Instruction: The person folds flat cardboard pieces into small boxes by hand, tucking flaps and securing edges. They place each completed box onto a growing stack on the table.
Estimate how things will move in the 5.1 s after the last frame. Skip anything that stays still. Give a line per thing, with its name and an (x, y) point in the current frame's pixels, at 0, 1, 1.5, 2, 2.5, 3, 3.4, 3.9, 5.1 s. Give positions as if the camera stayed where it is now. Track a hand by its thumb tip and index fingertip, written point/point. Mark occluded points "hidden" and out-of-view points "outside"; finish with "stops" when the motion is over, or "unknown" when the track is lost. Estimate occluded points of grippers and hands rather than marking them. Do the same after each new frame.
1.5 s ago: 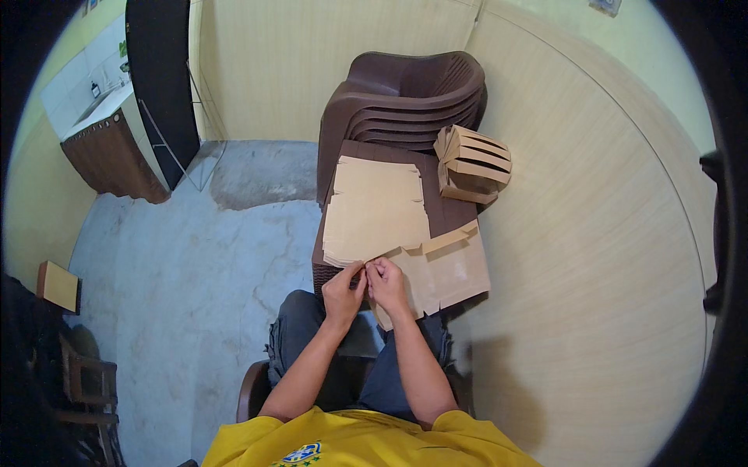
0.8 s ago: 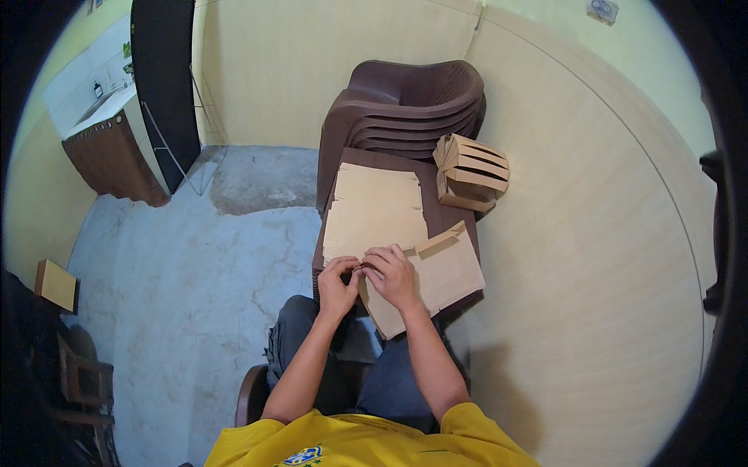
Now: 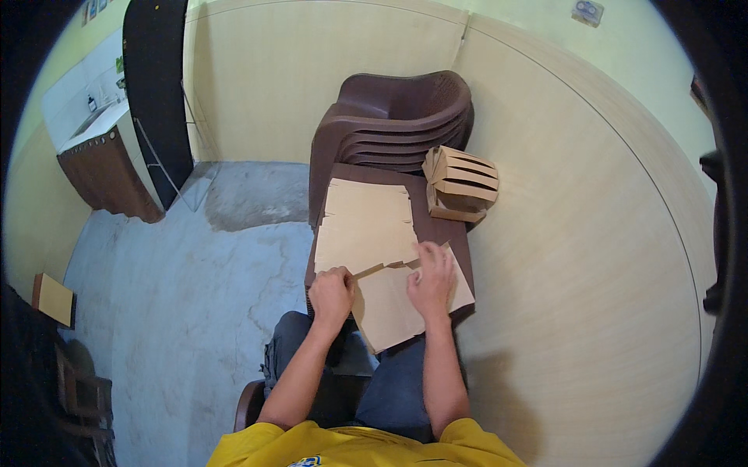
brown cardboard folding box: (406, 299) (387, 252) (384, 247) (383, 239) (376, 240) (376, 238) (376, 239) (381, 240) (385, 234)
left hand: (347, 279)/(346, 278) (342, 300)/(362, 271) (354, 293)/(347, 277) (363, 282)/(366, 262) (400, 283)/(400, 276) (402, 284)/(403, 270) (403, 283)/(403, 269) (407, 291)/(407, 273) (402, 279)/(400, 275)
right hand: (412, 269)/(416, 249) (423, 291)/(433, 263) (423, 288)/(429, 278) (416, 257)/(417, 258) (415, 274)/(414, 267) (415, 274)/(417, 266) (415, 274)/(417, 269) (413, 275)/(419, 269) (408, 277)/(417, 269)

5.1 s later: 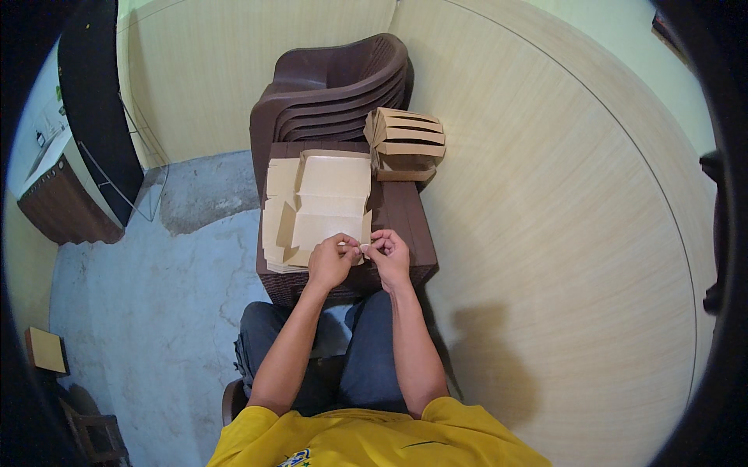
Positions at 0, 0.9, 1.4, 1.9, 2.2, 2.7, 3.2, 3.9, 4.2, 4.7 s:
left hand: (356, 250)/(353, 246) (358, 250)/(357, 246) (357, 247)/(356, 244) (361, 239)/(362, 240) (362, 233)/(364, 235) (360, 238)/(359, 234) (357, 238)/(357, 234) (304, 253)/(300, 248) (309, 259)/(303, 249) (321, 255)/(312, 247)
right hand: (362, 247)/(370, 237) (363, 250)/(371, 241) (362, 249)/(366, 240) (364, 249)/(367, 236) (367, 235)/(363, 231) (366, 237)/(368, 232) (364, 240)/(370, 234) (317, 265)/(321, 260) (321, 258)/(322, 252) (329, 252)/(326, 248)

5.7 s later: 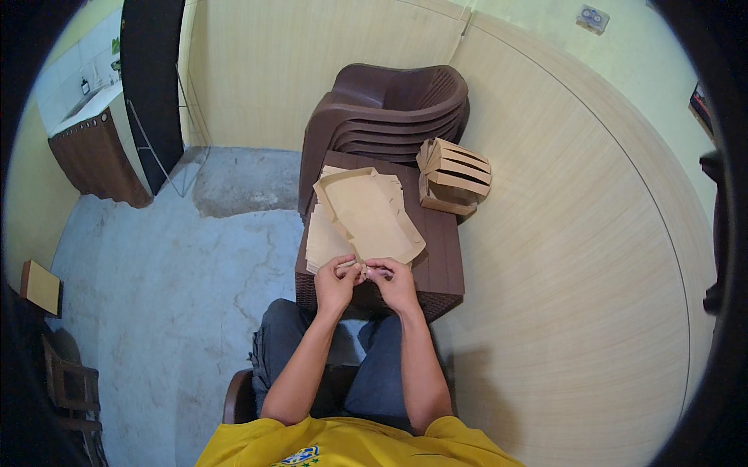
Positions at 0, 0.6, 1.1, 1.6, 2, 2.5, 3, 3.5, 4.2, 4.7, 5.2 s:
brown cardboard folding box: (369, 216) (365, 222) (365, 223) (373, 226) (389, 240) (401, 251) (404, 263) (404, 268) (413, 282) stops
left hand: (359, 267)/(354, 258) (356, 267)/(351, 259) (354, 260)/(351, 259) (346, 270)/(340, 263) (349, 271)/(343, 263) (352, 270)/(346, 261) (351, 269)/(348, 259) (352, 272)/(350, 260) (365, 278)/(360, 261) stops
right hand: (367, 271)/(366, 262) (363, 273)/(364, 261) (365, 274)/(367, 266) (360, 274)/(367, 269) (351, 243)/(356, 242) (361, 265)/(362, 261) (362, 272)/(363, 263) (360, 276)/(364, 266) (373, 282)/(376, 273) (380, 282)/(384, 269) (378, 285)/(388, 269)

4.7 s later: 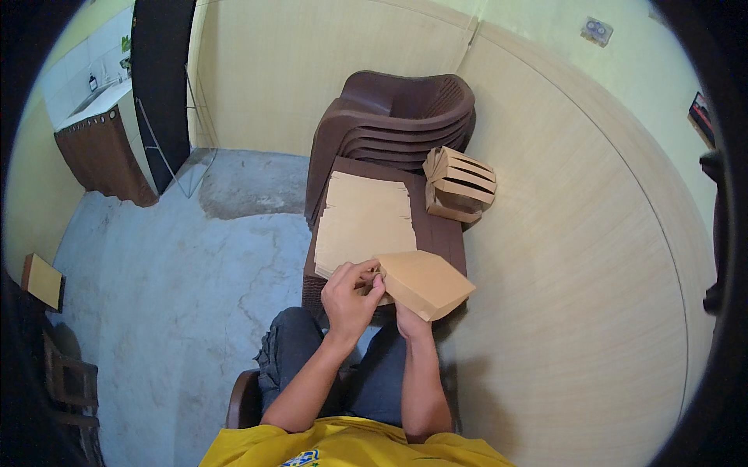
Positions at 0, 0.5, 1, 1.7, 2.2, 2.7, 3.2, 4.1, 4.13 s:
brown cardboard folding box: (421, 284) (422, 286) (422, 283) (415, 280) (410, 259) (356, 245) (360, 241) (352, 239) (350, 237)
left hand: (377, 277)/(373, 261) (377, 282)/(376, 262) (378, 282)/(375, 264) (370, 280)/(365, 260) (374, 288)/(369, 276) (367, 290)/(357, 279) (347, 288)/(350, 276) (368, 267)/(365, 268) (369, 266)/(367, 267)
right hand: (390, 284)/(394, 272) (388, 287)/(398, 272) (385, 285)/(394, 270) (381, 286)/(387, 274) (380, 280)/(378, 271) (372, 281)/(360, 267) (386, 278)/(382, 273) (384, 272)/(401, 262) (383, 271)/(400, 261)

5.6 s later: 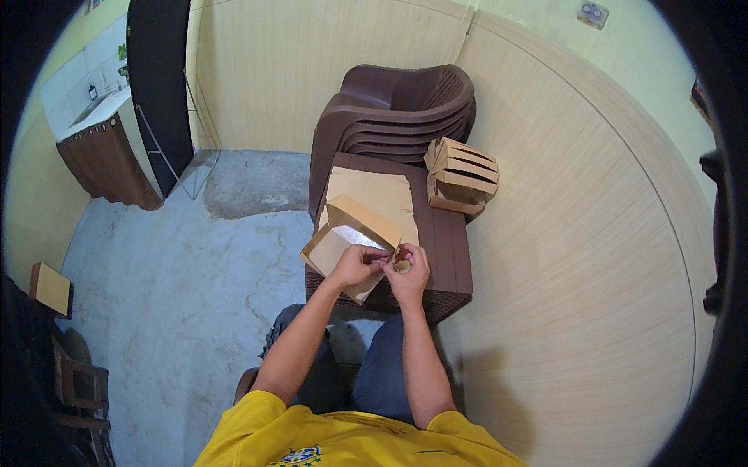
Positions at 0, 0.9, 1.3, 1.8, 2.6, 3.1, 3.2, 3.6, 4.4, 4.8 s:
brown cardboard folding box: (351, 242) (355, 237) (357, 231) stops

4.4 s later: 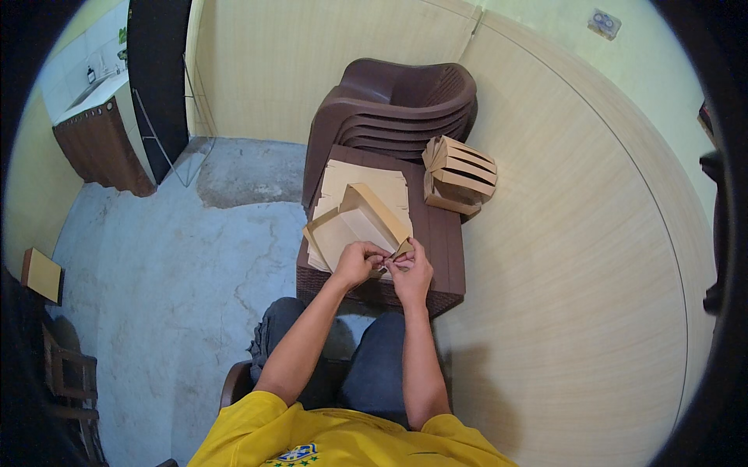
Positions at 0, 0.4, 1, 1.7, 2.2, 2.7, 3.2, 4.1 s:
brown cardboard folding box: (355, 229) (356, 225) (358, 224) (356, 224) (372, 222) (382, 233) (370, 229) (359, 240)
left hand: (380, 258)/(387, 255) (381, 259)/(386, 254) (386, 256)/(383, 255) (383, 253)/(382, 248) (384, 264)/(386, 262) (353, 250)/(353, 248) (383, 237)/(373, 233) (382, 245)/(378, 243)
right hand: (388, 262)/(407, 238) (392, 263)/(406, 247) (391, 261)/(401, 258) (389, 263)/(395, 257) (444, 247)/(454, 240) (415, 260)/(420, 244) (403, 265)/(403, 241) (398, 260)/(398, 259)

